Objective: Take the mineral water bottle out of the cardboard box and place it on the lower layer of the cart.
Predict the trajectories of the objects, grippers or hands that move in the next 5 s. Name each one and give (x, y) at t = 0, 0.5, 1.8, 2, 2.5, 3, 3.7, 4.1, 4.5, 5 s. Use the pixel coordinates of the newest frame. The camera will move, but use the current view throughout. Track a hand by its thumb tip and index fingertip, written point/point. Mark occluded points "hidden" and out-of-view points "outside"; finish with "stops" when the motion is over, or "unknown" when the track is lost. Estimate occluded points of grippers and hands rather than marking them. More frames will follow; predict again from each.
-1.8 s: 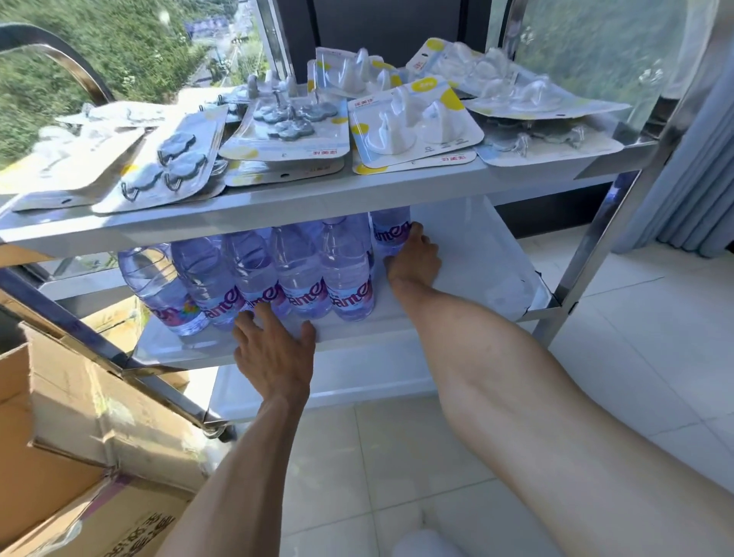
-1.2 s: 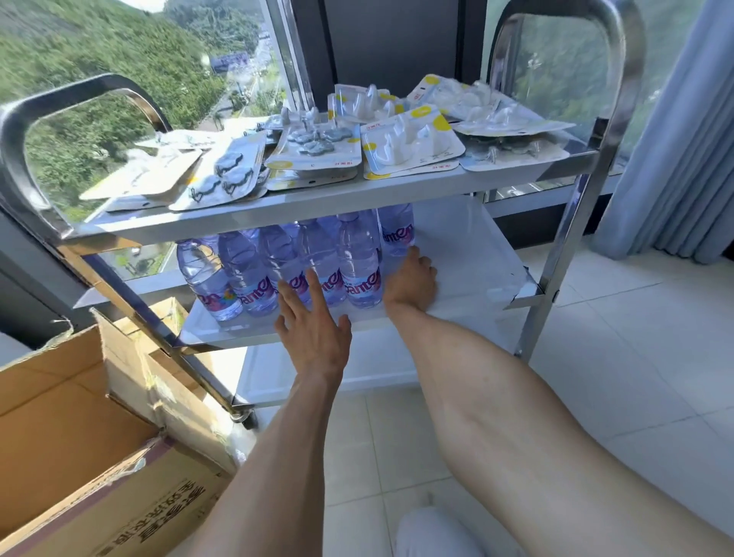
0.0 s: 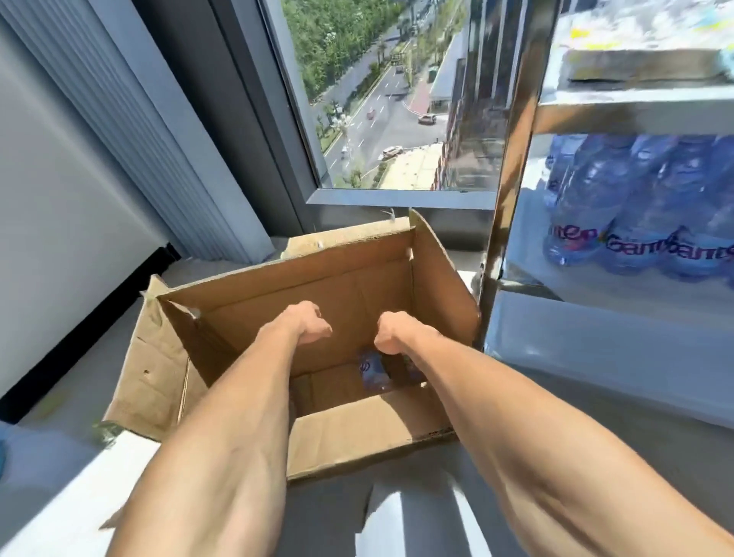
clear water bottle: hidden (339, 437) (319, 383) (315, 324) (391, 340) (682, 426) outside outside outside outside
left hand: (331, 333)/(315, 318) (317, 396)/(309, 398) (328, 368)/(322, 389) (312, 314)/(328, 342) (373, 332)/(418, 352) (653, 444)/(698, 474) outside outside outside outside
right hand: (384, 340)/(385, 337) (390, 368)/(396, 363) (381, 328)/(384, 324) (377, 281)/(380, 288) (420, 241)/(429, 257) (720, 291)/(712, 297) outside outside outside outside

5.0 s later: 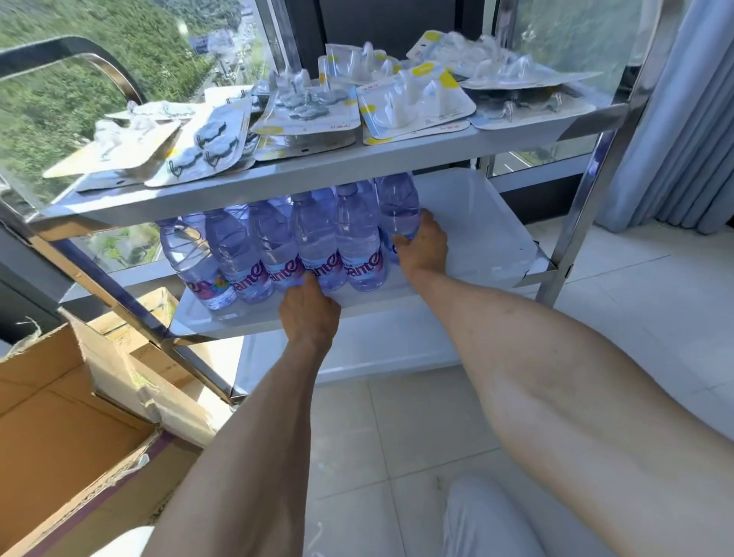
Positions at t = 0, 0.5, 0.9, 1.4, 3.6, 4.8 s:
clear water bottle: hidden hidden hidden hidden (23, 516) (135, 382)
left hand: (321, 296)/(316, 280) (319, 308)/(318, 293) (235, 324)/(239, 311) outside (27, 492)/(51, 502) (122, 407)/(167, 400)
right hand: (398, 236)/(415, 217) (410, 238)/(434, 214) (358, 257)/(359, 260) (40, 354)/(49, 345) (81, 449)/(97, 450) (86, 292)/(135, 288)

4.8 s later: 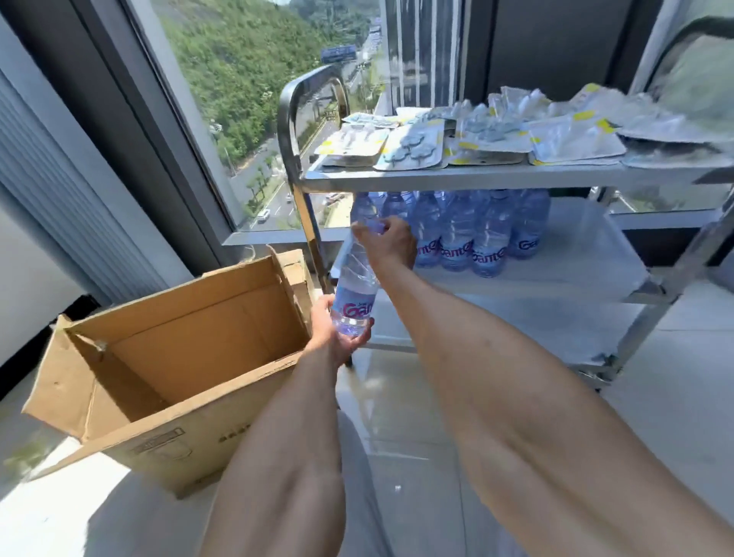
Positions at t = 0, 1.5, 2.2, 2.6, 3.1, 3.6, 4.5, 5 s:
clear water bottle: (358, 284) (522, 230) (524, 233) stops
clear water bottle: (247, 365) (247, 365) (247, 365) (247, 365) (247, 365) (247, 365) (273, 379) (263, 364)
left hand: (342, 298)/(363, 304) (494, 259)/(478, 268) (484, 263)/(472, 273) (366, 245)/(356, 248) (208, 298)/(207, 295) (201, 368)/(195, 368) (280, 379)/(270, 385) (257, 364)/(262, 368)
right hand: (354, 222)/(370, 228) (520, 244)/(553, 217) (518, 266)/(546, 252) (449, 257)/(452, 246) (242, 279)/(241, 279) (255, 320)/(257, 318) (287, 359)/(294, 349) (264, 350)/(272, 351)

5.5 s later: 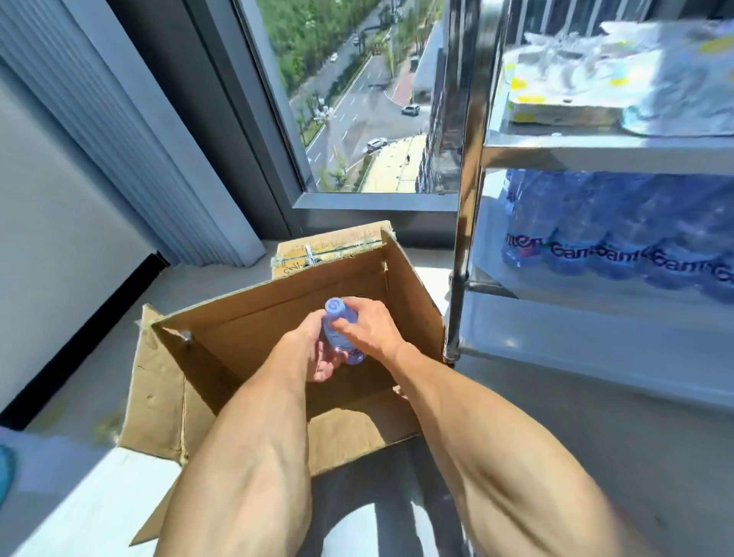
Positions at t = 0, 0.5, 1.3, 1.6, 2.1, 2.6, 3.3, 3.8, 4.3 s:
clear water bottle: (343, 332) (420, 284) outside outside outside outside outside outside outside
left hand: (333, 317)/(340, 346) (407, 284)/(425, 309) outside outside outside outside outside outside outside
right hand: (333, 318)/(339, 308) (435, 210)/(436, 222) outside outside outside outside outside outside outside

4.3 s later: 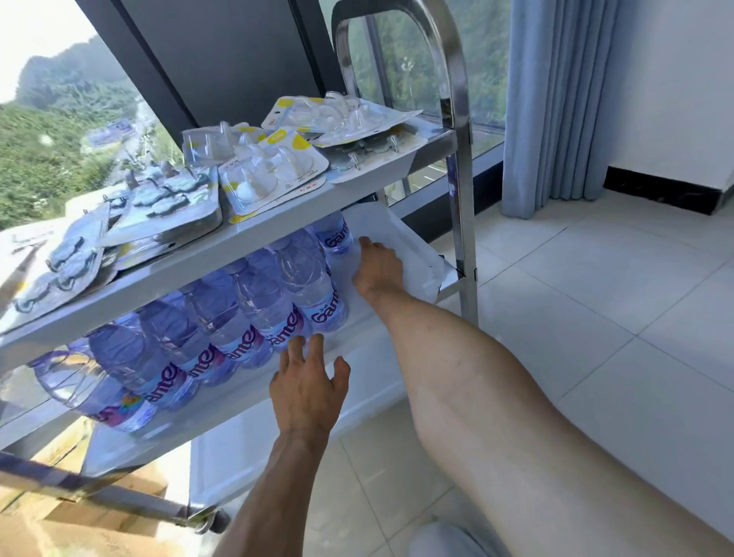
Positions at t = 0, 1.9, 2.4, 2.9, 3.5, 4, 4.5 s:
clear water bottle: hidden outside outside outside outside outside (105, 500)
large open cardboard box: (55, 546) (55, 546) outside outside stops
left hand: (337, 359)/(318, 341) outside outside outside outside outside (89, 482)/(157, 510)
right hand: (360, 270)/(364, 243) outside outside outside outside outside (68, 422)/(122, 410)

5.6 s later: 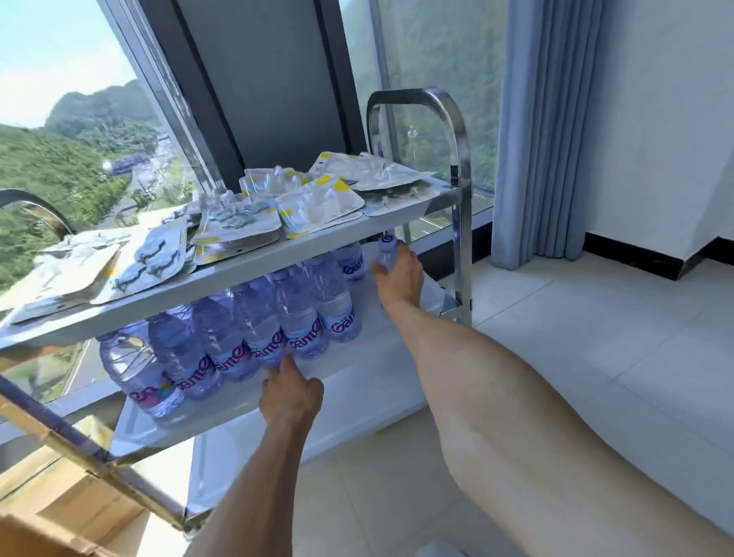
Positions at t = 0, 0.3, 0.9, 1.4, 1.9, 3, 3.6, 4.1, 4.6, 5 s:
clear water bottle: (333, 299) (333, 299) (333, 299) (333, 299) (329, 298) (343, 278) (317, 277) stops
clear water bottle: (389, 264) (360, 270) (357, 268) (352, 266) (325, 283) stops
clear water bottle: (300, 315) (300, 315) (300, 315) (300, 315) (300, 315) (300, 315) (314, 307) (356, 288) stops
clear water bottle: (262, 325) (262, 325) (262, 325) (262, 325) (262, 325) (262, 325) (262, 325) (262, 325) (263, 327) (284, 318)
left hand: (308, 383)/(288, 354) (287, 388)/(281, 377) (293, 372)/(287, 379) (293, 367)/(286, 375) (298, 388)/(284, 388) (293, 373)/(278, 375) (293, 377)/(276, 378) (291, 376)/(276, 377) (272, 351)/(256, 354) (292, 344)/(275, 341)
right hand: (376, 260)/(392, 245) (348, 258)/(355, 245) (356, 286)/(369, 272) (359, 285)/(367, 278) (324, 329)/(340, 306) (348, 303)/(380, 284) (298, 333)/(323, 310) (341, 311)/(370, 285) (350, 318)/(367, 302) (334, 327)/(336, 317)

